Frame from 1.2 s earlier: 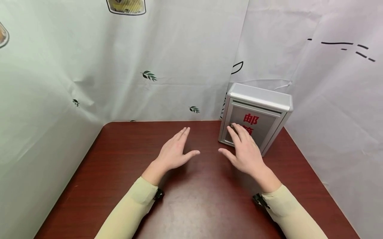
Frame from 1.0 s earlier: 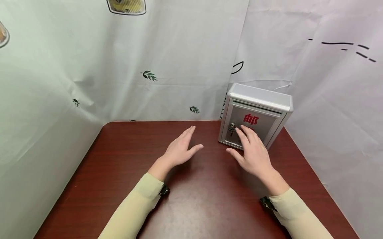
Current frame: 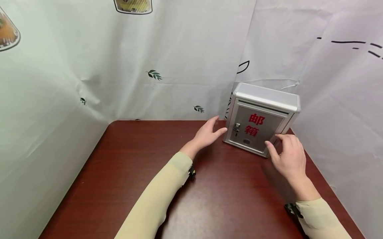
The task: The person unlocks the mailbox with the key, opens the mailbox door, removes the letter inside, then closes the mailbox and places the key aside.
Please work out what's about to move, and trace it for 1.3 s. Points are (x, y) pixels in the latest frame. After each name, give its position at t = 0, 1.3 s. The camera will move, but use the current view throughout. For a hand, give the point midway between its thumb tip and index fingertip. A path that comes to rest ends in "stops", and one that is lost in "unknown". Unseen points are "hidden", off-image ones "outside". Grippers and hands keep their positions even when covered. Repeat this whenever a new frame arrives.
left hand: (221, 123) (229, 115)
right hand: (272, 140) (280, 134)

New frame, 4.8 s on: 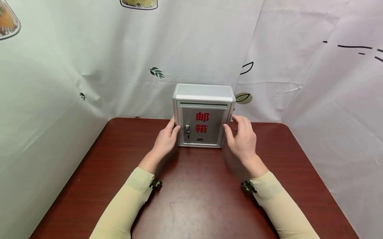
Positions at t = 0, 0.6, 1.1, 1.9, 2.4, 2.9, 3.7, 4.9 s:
right hand: (227, 120) (200, 131) (187, 131) (183, 132) stops

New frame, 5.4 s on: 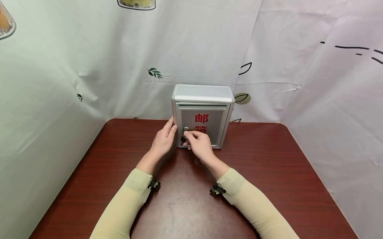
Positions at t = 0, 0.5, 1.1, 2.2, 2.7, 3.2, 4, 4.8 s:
black-headed keys on a ring: (184, 137) (184, 140) (189, 150) (202, 159) (209, 163) (223, 167) (237, 168) (241, 168)
left hand: (172, 120) (172, 119) (172, 120) (168, 119) (166, 123) (167, 124) (173, 143) (182, 152)
right hand: (181, 134) (181, 137) (187, 147) (201, 160) (208, 163) (222, 166) (239, 166) (243, 165)

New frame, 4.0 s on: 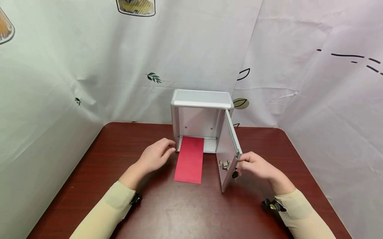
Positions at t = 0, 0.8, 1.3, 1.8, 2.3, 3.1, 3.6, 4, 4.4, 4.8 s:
red envelope: (190, 159) (191, 159) (191, 160) (195, 159) (199, 157) (176, 144) (152, 139) (142, 139) (138, 142) (136, 146)
left hand: (171, 148) (180, 157) (185, 158) (185, 159) (188, 159) (166, 151) (143, 147) (132, 144) (126, 146) (124, 149)

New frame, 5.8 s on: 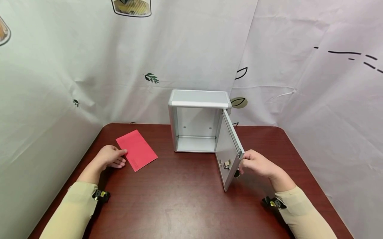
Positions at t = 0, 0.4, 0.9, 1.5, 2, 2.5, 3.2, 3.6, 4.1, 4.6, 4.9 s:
black-headed keys on a ring: (237, 173) (237, 173) (237, 173) (237, 173) (235, 173) (231, 172) (210, 170) (198, 164) (187, 154) (183, 148) (182, 144)
left hand: (120, 156) (121, 154) (138, 144) (154, 132) (165, 128) (169, 126) stops
right hand: (241, 171) (241, 171) (240, 170) (239, 170) (238, 171) (231, 171) (209, 169) (195, 164) (184, 153) (180, 144) (179, 141)

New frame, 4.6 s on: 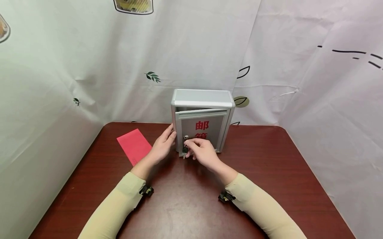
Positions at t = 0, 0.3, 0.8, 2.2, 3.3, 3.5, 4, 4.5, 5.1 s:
black-headed keys on a ring: (185, 147) (184, 144) (184, 142) (186, 137) stops

